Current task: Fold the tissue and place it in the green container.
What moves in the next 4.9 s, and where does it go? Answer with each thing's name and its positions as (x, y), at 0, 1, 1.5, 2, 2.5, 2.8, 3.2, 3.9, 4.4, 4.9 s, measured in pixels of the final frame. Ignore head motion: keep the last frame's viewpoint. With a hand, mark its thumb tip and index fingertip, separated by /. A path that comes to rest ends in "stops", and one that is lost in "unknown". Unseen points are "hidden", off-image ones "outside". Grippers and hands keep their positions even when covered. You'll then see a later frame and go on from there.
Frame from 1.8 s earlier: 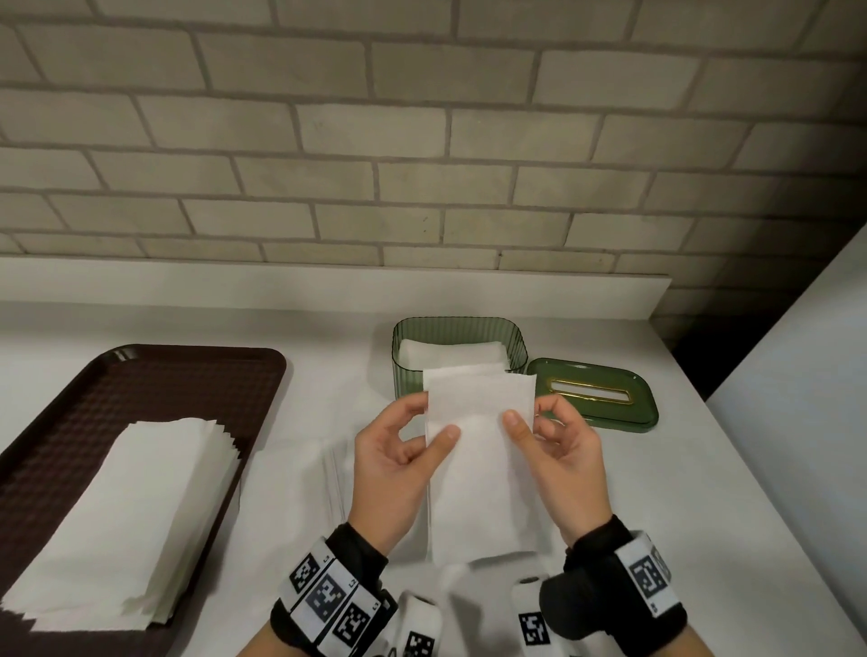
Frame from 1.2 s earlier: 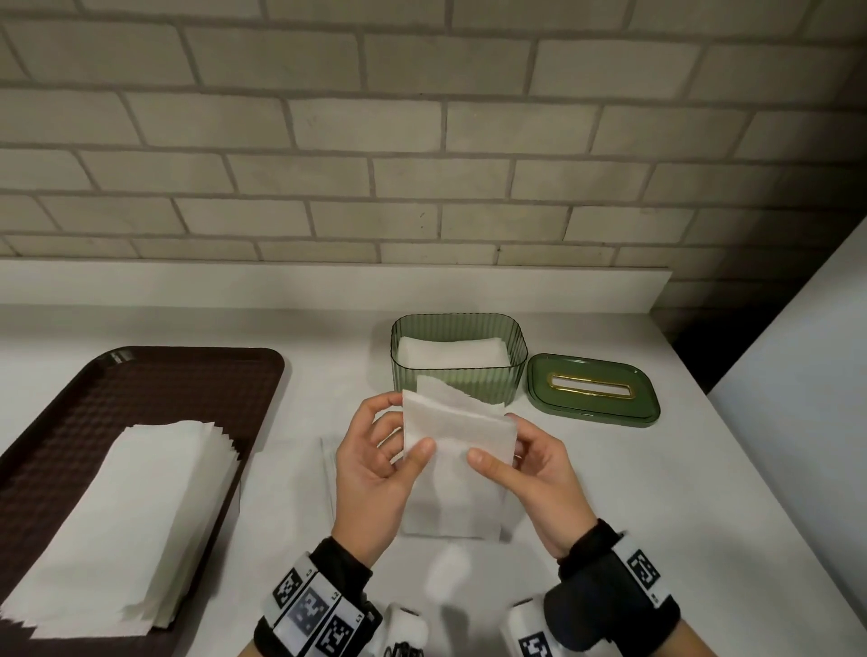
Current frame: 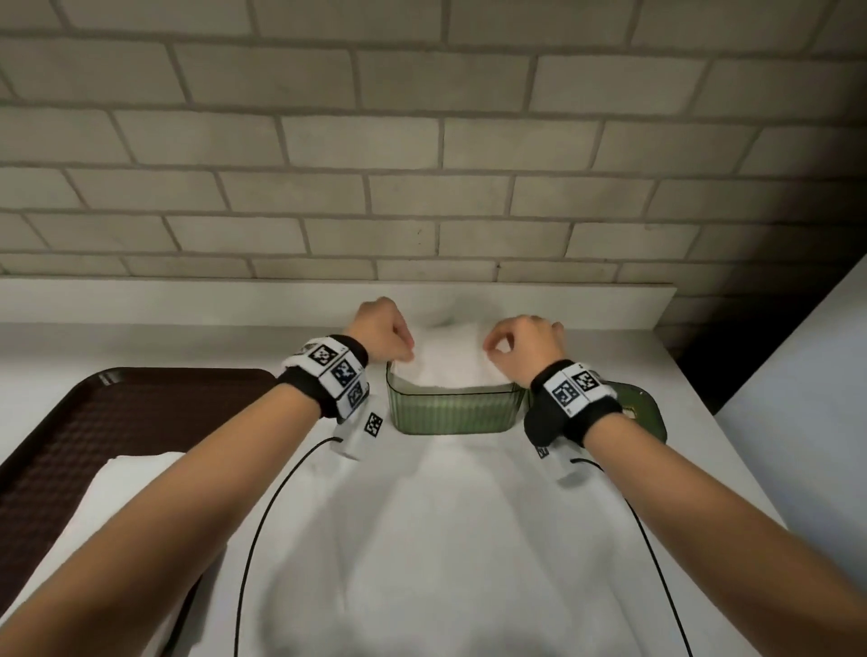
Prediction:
folded white tissue: (450, 358) (449, 378) (449, 378) (449, 378) (449, 378) (449, 378) (449, 378) hidden hidden hidden
folded white tissue: hidden hidden (487, 517) (476, 508) (440, 518) (434, 552) (434, 514) (437, 476) (429, 468) (456, 421)
left hand: (410, 353)/(411, 345) (392, 369)/(403, 378) (333, 562)/(292, 488) (335, 571)/(301, 492) (407, 515)/(404, 478) (400, 484)/(421, 473) (413, 475)/(421, 457) (390, 419)/(417, 414) (395, 420)/(428, 409) (421, 454)/(407, 404)
right hand: (493, 346)/(484, 349) (497, 348)/(501, 370) (466, 502)/(480, 437) (466, 511)/(477, 494) (442, 475)/(442, 455) (424, 436)/(427, 434) (429, 442)/(443, 441) (427, 442)/(437, 430) (412, 401)/(433, 389) (451, 352)/(477, 323)

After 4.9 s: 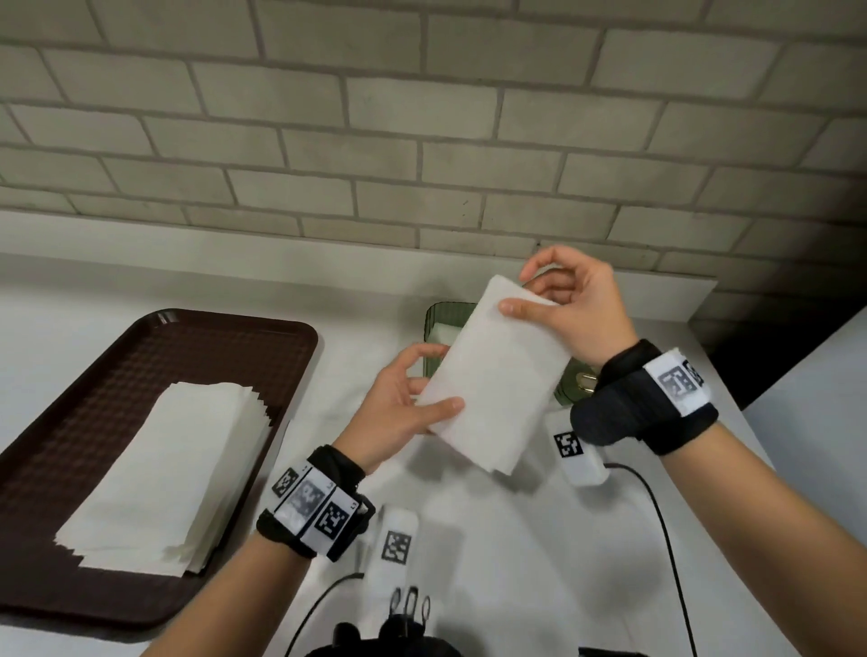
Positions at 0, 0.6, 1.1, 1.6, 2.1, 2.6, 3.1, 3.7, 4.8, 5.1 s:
folded white tissue: (496, 374) (491, 333) (491, 345) (483, 346) (483, 346) (483, 346) (483, 346) (483, 346) (483, 346) hidden
thin white tissue: hidden hidden hidden hidden (418, 479) (472, 468) (417, 460) (418, 413) (451, 452) (446, 357)
folded white tissue: hidden hidden hidden hidden (306, 521) (306, 521) (328, 504) (345, 491) (375, 526) (357, 523)
left hand: (459, 402)/(448, 357) (454, 321)/(453, 307) (475, 333)/(453, 347) (431, 329)/(422, 351) (345, 517)/(343, 496) (386, 515)/(391, 499) (393, 491)/(372, 459) (363, 497)/(324, 457) (368, 521)/(359, 508) (370, 526)/(373, 468)
right hand: (498, 309)/(526, 283) (540, 324)/(526, 321) (497, 320)/(525, 369) (505, 310)/(515, 342) (412, 456)/(410, 411) (486, 482)/(488, 441) (444, 428)/(452, 430) (423, 449)/(442, 426) (457, 450)/(459, 429) (487, 326)/(498, 326)

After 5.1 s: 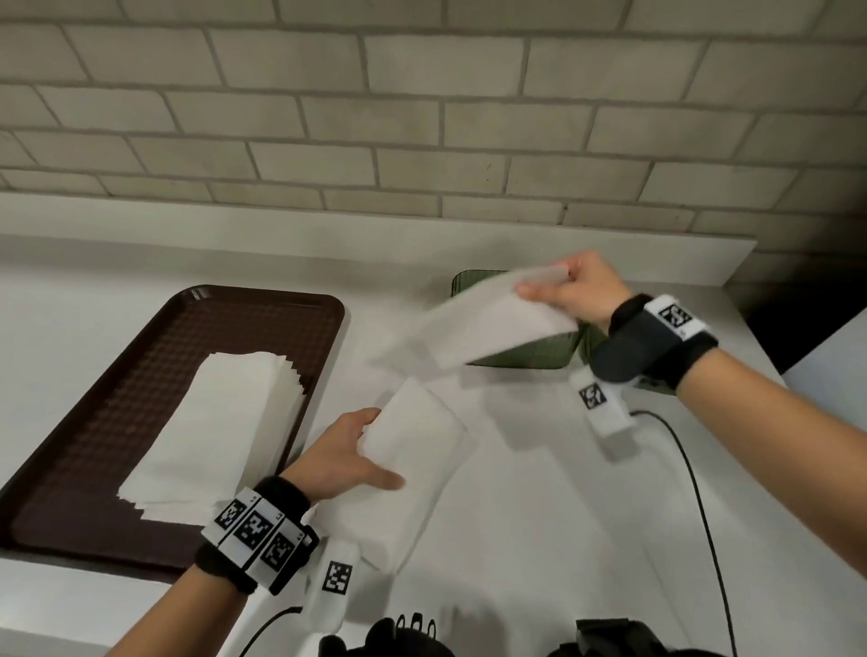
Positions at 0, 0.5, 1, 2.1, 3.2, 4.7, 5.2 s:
thin white tissue: (474, 322) (510, 302) (518, 309) (518, 309) (518, 309) hidden hidden
folded white tissue: (404, 467) (398, 445) (414, 439) (526, 418) (531, 420) (521, 286) (521, 306)
left hand: (405, 485)/(405, 431) (408, 468)/(405, 405) (425, 465)/(430, 398) (491, 438)/(472, 400) (506, 429)/(496, 405) (475, 284)/(478, 272) (490, 284)/(488, 294)
right hand: (516, 290)/(526, 291) (530, 294)/(566, 274) (527, 274)/(557, 259) (535, 436)/(558, 408) (540, 445)/(551, 423) (559, 285)/(555, 282) (550, 290)/(549, 288)

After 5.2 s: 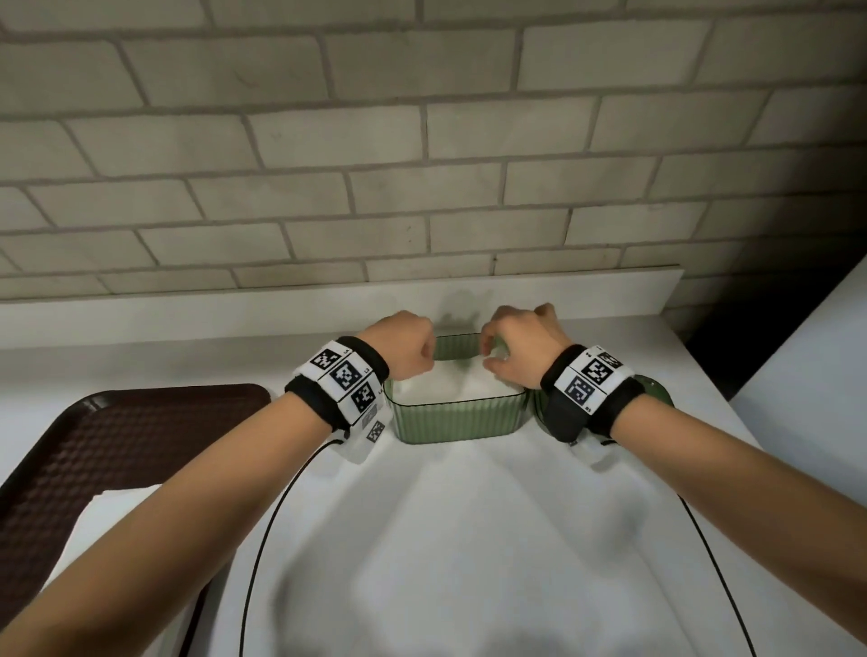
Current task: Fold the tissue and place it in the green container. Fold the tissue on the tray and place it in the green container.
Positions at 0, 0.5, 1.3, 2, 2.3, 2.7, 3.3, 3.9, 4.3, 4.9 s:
bunch of white tissues: (102, 535) (102, 535) (102, 535) (100, 611) (102, 606) (90, 608) (336, 550) (509, 526) (501, 539) (488, 547)
left hand: (422, 359)/(422, 368) (411, 389)/(400, 406) outside/(85, 645) outside outside outside (219, 557)/(222, 534) (437, 593)/(453, 599) (413, 510)/(458, 533) (427, 581)/(423, 513)
right hand: (486, 356)/(486, 354) (471, 365)/(509, 407) (209, 618)/(189, 582) (82, 651)/(112, 637) (78, 641)/(128, 626) outside/(85, 643) (355, 565)/(365, 477) (544, 492)/(566, 466) (521, 524)/(524, 516) (532, 491)/(502, 518)

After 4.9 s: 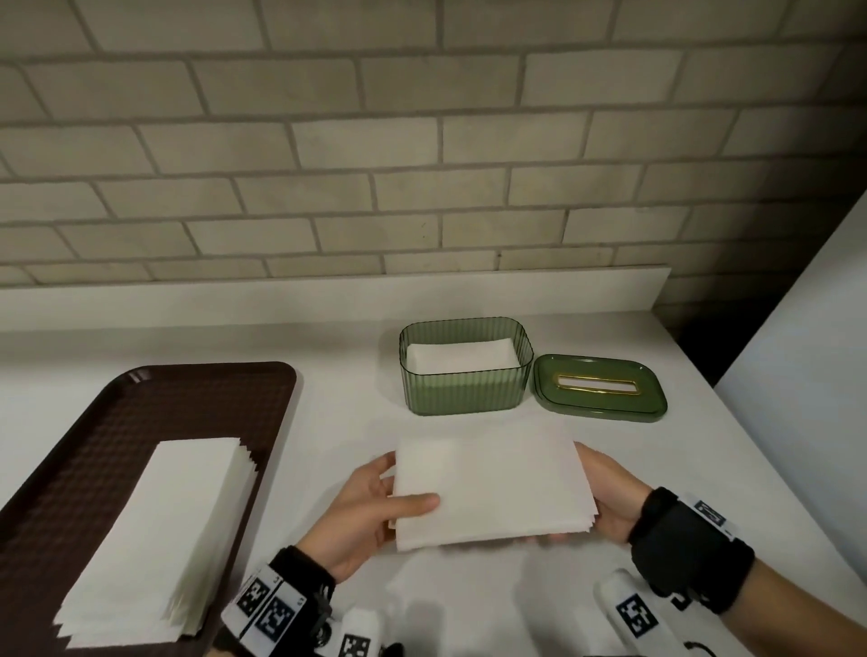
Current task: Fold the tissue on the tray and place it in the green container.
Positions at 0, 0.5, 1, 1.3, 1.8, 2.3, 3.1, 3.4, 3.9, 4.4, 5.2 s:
bunch of white tissues: (492, 485) (473, 456) (475, 452) (467, 461) (470, 468) (471, 464) (462, 313) (463, 348) (468, 356) (465, 357) (460, 355)
left hand: (441, 505)/(435, 458) (447, 470)/(426, 441) (450, 468)/(447, 434) (447, 479)/(440, 435) (446, 485)/(438, 436) (437, 474)/(433, 450) (422, 314)/(426, 279) (417, 337)/(433, 335) (425, 357)/(425, 357) (428, 357)/(424, 369) (195, 562)/(190, 532)
right hand: (530, 433)/(504, 461) (495, 476)/(510, 442) (496, 461)/(511, 431) (494, 472)/(500, 430) (500, 483)/(502, 424) (495, 478)/(505, 455) (494, 295)/(492, 266) (487, 332)/(485, 314) (494, 343)/(499, 338) (476, 337)/(505, 378) (269, 519)/(248, 496)

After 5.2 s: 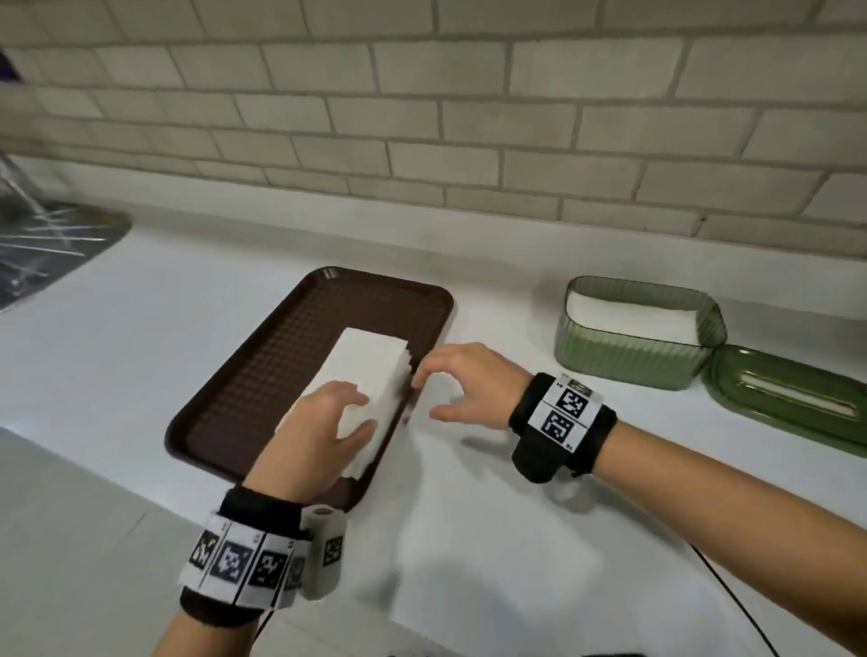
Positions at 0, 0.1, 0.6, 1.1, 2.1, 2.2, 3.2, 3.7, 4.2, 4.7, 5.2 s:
bunch of white tissues: (355, 386) (355, 386) (349, 391) (353, 391) (601, 448) (619, 463) (623, 451) (616, 471) stops
left hand: (373, 425)/(370, 401) (367, 463)/(348, 413) (346, 473)/(335, 427) (346, 439)/(324, 423) (570, 430)/(565, 391) (589, 434)/(578, 405) (602, 468)/(598, 441) (593, 491)/(573, 459) (598, 478)/(589, 441) (582, 484)/(568, 438) (590, 478)/(581, 443)
right hand: (430, 413)/(416, 388) (398, 431)/(376, 396) (344, 441)/(341, 414) (334, 412)/(346, 411) (626, 445)/(636, 402) (645, 454)/(667, 420) (640, 476)/(653, 445) (650, 510)/(658, 487) (651, 495)/(653, 460) (657, 501)/(655, 463) (651, 497)/(659, 472)

